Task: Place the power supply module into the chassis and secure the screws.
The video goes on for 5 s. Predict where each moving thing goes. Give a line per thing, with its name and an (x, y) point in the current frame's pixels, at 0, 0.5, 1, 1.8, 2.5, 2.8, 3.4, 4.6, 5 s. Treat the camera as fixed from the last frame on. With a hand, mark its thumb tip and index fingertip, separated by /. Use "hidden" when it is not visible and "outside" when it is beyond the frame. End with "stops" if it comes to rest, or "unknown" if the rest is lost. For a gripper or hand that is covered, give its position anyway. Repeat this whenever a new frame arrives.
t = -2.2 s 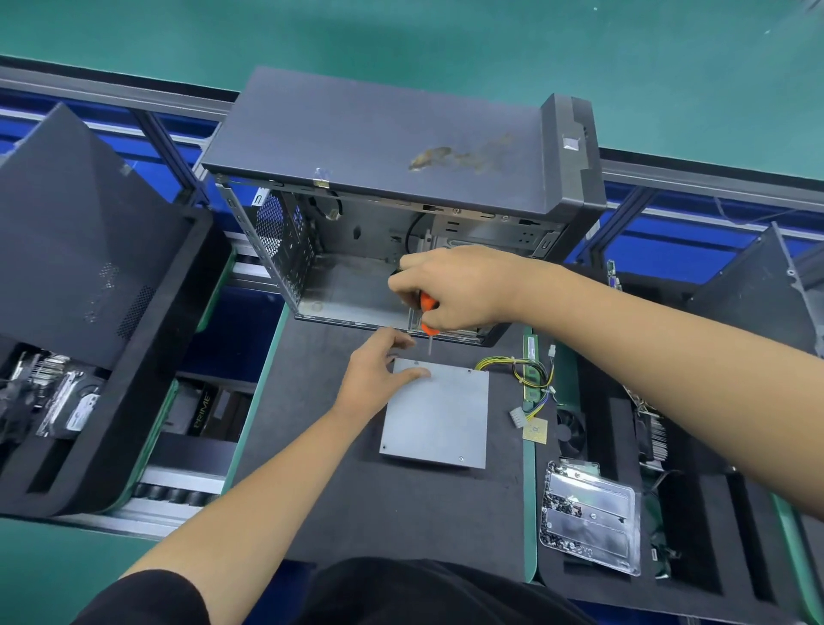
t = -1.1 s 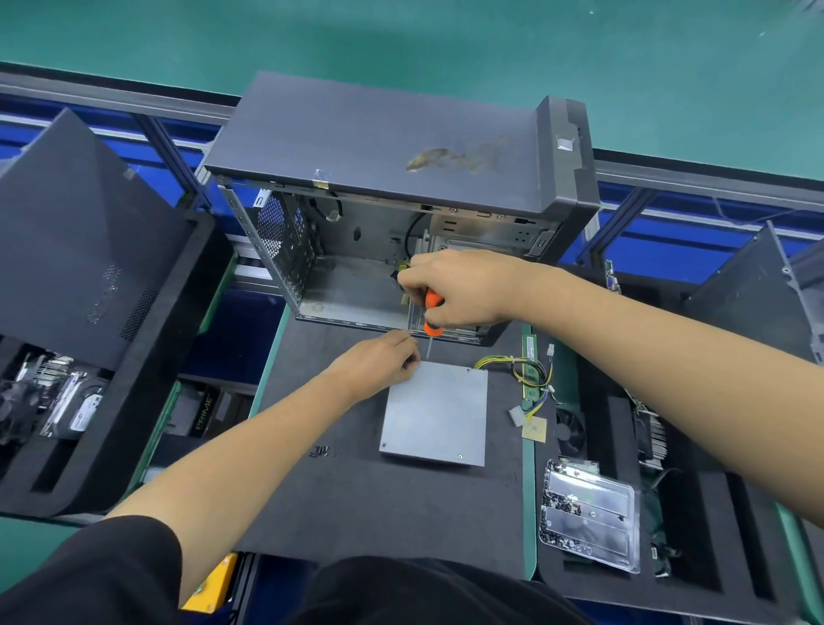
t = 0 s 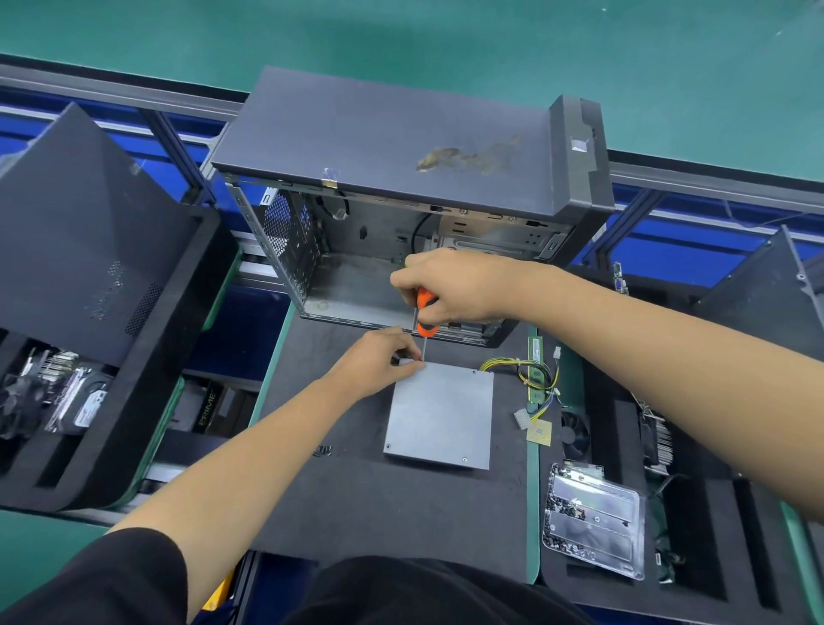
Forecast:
orange and black manual screwdriver: (426, 322) (424, 325) (432, 323) (431, 326) (426, 328) (438, 324) (450, 328) (434, 419) (474, 433)
left hand: (421, 366)/(417, 362) (422, 366)/(417, 362) (423, 365)/(419, 360) (421, 367)/(418, 363) (419, 363)/(409, 359) (420, 355)/(412, 354) (416, 348)/(412, 342) (343, 446)/(341, 432) (450, 449)/(456, 430)
right hand: (427, 314)/(420, 303) (427, 308)/(417, 304) (436, 313)/(390, 300) (438, 314)/(400, 306) (418, 321)/(419, 306) (438, 311)/(431, 301) (446, 319)/(446, 305) (432, 391)/(443, 379) (473, 394)/(485, 389)

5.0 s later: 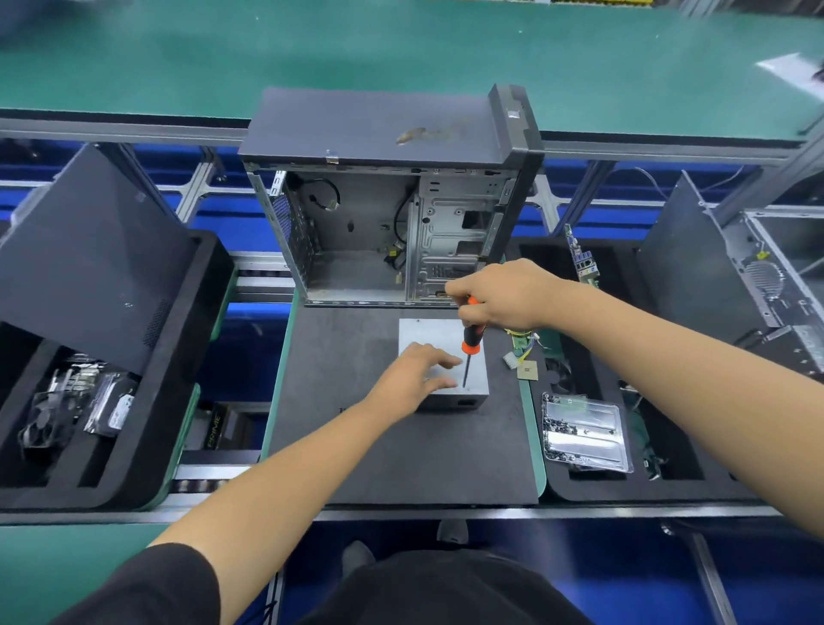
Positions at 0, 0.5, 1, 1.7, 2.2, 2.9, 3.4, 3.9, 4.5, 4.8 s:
orange and black manual screwdriver: (471, 341) (482, 338) (480, 339) (483, 350) (485, 351) (480, 358) (477, 354) (490, 350) (489, 350) (479, 355)
left hand: (454, 379)/(456, 364) (466, 372)/(468, 378) (467, 375)/(463, 378) (471, 382)/(467, 383) (468, 383)/(478, 384) (480, 386)/(474, 377) (499, 363)/(474, 351) (489, 363)/(492, 349) (489, 368)/(490, 359) (510, 371)/(483, 351)
right hand: (465, 311)/(474, 306) (477, 307)/(489, 305) (474, 307)/(486, 308) (499, 337)/(475, 343) (495, 340)/(477, 345) (476, 346)/(475, 340) (463, 327)/(480, 318) (496, 346)/(475, 333) (494, 343)/(465, 338) (469, 335)/(475, 322)

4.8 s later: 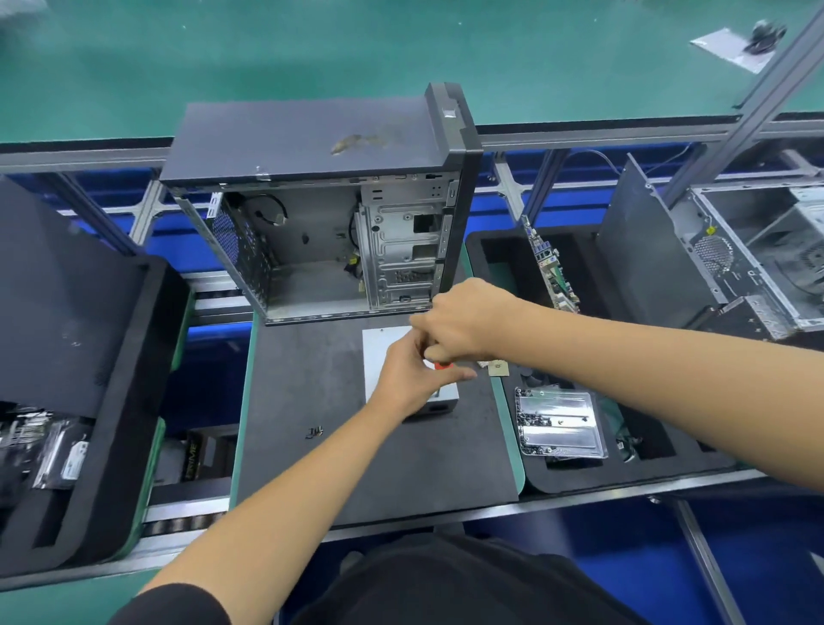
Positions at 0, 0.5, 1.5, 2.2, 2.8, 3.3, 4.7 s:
orange and black manual screwdriver: (440, 363) (442, 354) (438, 348) (438, 346) (449, 347) (449, 349) (399, 311)
left hand: (474, 376)/(446, 358) (463, 367)/(443, 350) (468, 376)/(445, 352) (470, 380)/(442, 342) (429, 391)/(429, 386) (431, 398)/(433, 393) (348, 327)/(361, 326)
right hand: (427, 344)/(433, 330) (443, 359)/(422, 340) (438, 346)/(430, 339) (430, 344)/(430, 331) (437, 334)/(439, 322) (438, 334)/(443, 321) (437, 317)/(428, 299)

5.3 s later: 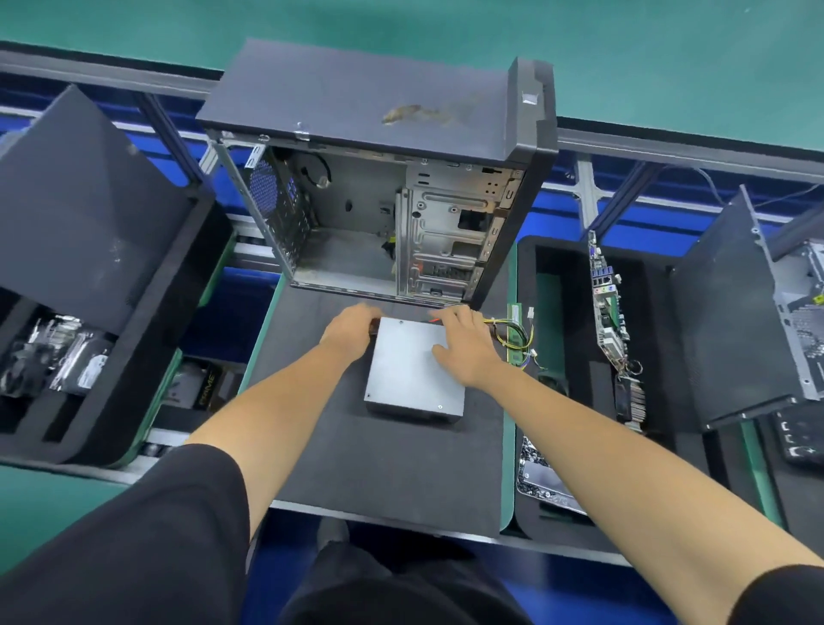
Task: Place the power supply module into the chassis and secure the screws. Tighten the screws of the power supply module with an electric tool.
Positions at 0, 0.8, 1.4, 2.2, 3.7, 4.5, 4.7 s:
black corded electric screwdriver: hidden hidden outside outside (352, 417) (451, 366) (452, 367)
left hand: (356, 328)/(379, 327) (236, 403)/(242, 387) outside outside (360, 431)/(371, 443) (431, 388)/(454, 367) (429, 388)/(442, 379)
right hand: (438, 346)/(434, 317) (252, 414)/(251, 382) (123, 554)/(122, 520) (166, 572)/(184, 527) (340, 411)/(349, 399) (432, 336)/(437, 328) (440, 330)/(443, 329)

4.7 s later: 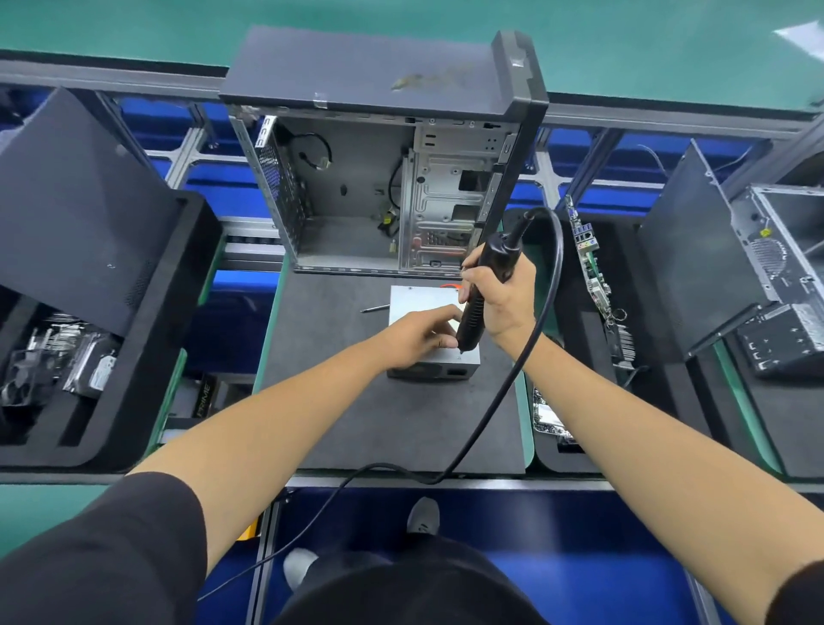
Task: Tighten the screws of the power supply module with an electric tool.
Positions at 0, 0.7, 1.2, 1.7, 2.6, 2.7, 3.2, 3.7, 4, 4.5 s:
left hand: (448, 340)/(458, 330) (443, 341)/(462, 332) (444, 344)/(462, 331) (451, 356)/(448, 344) (450, 361)/(452, 347) (452, 369)/(454, 335) (463, 370)/(455, 348) stops
right hand: (462, 269)/(464, 268) (459, 274)/(459, 274) (456, 273)/(457, 276) (460, 280)/(459, 276) (455, 286)/(457, 279) (453, 287)/(454, 279) (456, 305)/(461, 289) (452, 302)/(451, 281) (450, 307)/(454, 284) (452, 302)/(461, 279)

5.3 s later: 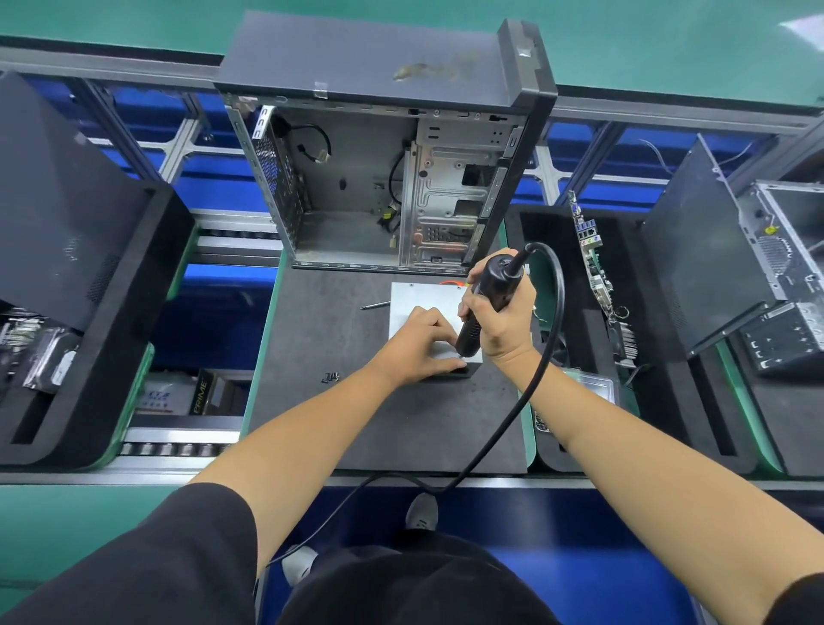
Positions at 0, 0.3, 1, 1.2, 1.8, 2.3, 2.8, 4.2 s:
black corded electric screwdriver: (485, 302) (486, 302) (497, 284) (496, 292) (497, 293) (493, 296) stops
left hand: (466, 366)/(458, 353) (465, 365)/(457, 353) (463, 364)/(461, 351) (463, 364)/(461, 354) (464, 366)/(457, 355) (464, 366)/(457, 354) (463, 363)/(455, 350) (459, 347)/(469, 336)
right hand: (465, 295)/(478, 271) (467, 297)/(478, 270) (482, 270)/(493, 245) (479, 278)/(488, 256) (480, 280)/(484, 261) (476, 285)/(481, 265) (471, 283)/(480, 267) (469, 277)/(478, 260)

